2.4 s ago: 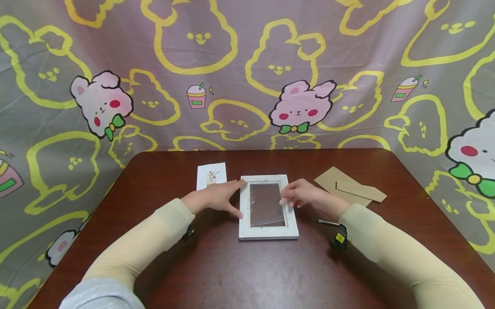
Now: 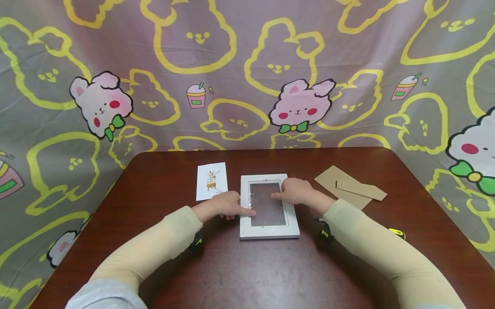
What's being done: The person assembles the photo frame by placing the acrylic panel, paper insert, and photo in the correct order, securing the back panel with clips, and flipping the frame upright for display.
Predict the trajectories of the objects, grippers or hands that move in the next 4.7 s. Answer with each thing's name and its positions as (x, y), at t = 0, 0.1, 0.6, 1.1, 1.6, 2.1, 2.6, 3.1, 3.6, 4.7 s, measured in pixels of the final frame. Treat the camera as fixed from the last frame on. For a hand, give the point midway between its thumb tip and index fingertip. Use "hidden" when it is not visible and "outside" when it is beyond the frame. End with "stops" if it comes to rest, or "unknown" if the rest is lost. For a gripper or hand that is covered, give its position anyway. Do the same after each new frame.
left hand: (246, 215) (247, 215) (246, 215) (246, 213) (246, 214) (246, 214) (246, 214) (242, 209) (215, 177) (195, 179)
right hand: (279, 200) (279, 200) (279, 200) (280, 200) (280, 198) (288, 193) stops

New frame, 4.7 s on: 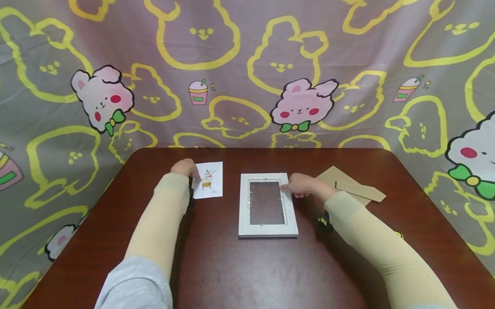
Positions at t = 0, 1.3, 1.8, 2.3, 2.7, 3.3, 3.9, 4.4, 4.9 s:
white photo card with deer picture: (207, 180) hidden hidden (204, 180) (204, 179) (203, 179) (201, 179) (200, 177) (198, 173)

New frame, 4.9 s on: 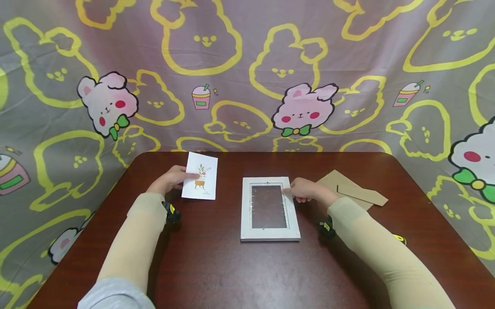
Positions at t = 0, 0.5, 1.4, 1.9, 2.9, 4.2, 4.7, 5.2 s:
white photo card with deer picture: (200, 176) (205, 169) (229, 167) (243, 172) (265, 190) (268, 202) (269, 204) (271, 205)
left hand: (196, 176) (202, 167) (229, 165) (245, 178) (267, 195) (275, 201) (276, 203) (280, 204)

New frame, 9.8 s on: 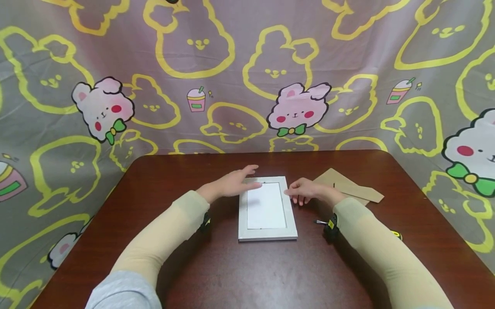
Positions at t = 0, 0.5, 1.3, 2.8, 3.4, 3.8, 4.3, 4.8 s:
left hand: (259, 176) (244, 181) stops
right hand: (288, 197) (288, 196) (288, 196) (289, 195) (329, 176) (345, 177) (342, 184) (341, 190)

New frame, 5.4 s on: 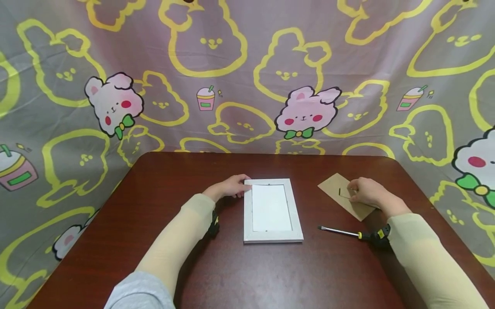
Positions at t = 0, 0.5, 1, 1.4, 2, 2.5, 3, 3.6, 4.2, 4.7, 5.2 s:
brown back panel with stand: (349, 196) (349, 196) (348, 196) (349, 196) (350, 190) (340, 177) (316, 175) (288, 177) (272, 183) (271, 192) (273, 200)
right hand: (349, 195) (350, 195) (351, 195) (349, 194) (352, 188) (341, 176) (320, 173) (291, 175) (274, 181) (271, 191) (273, 197)

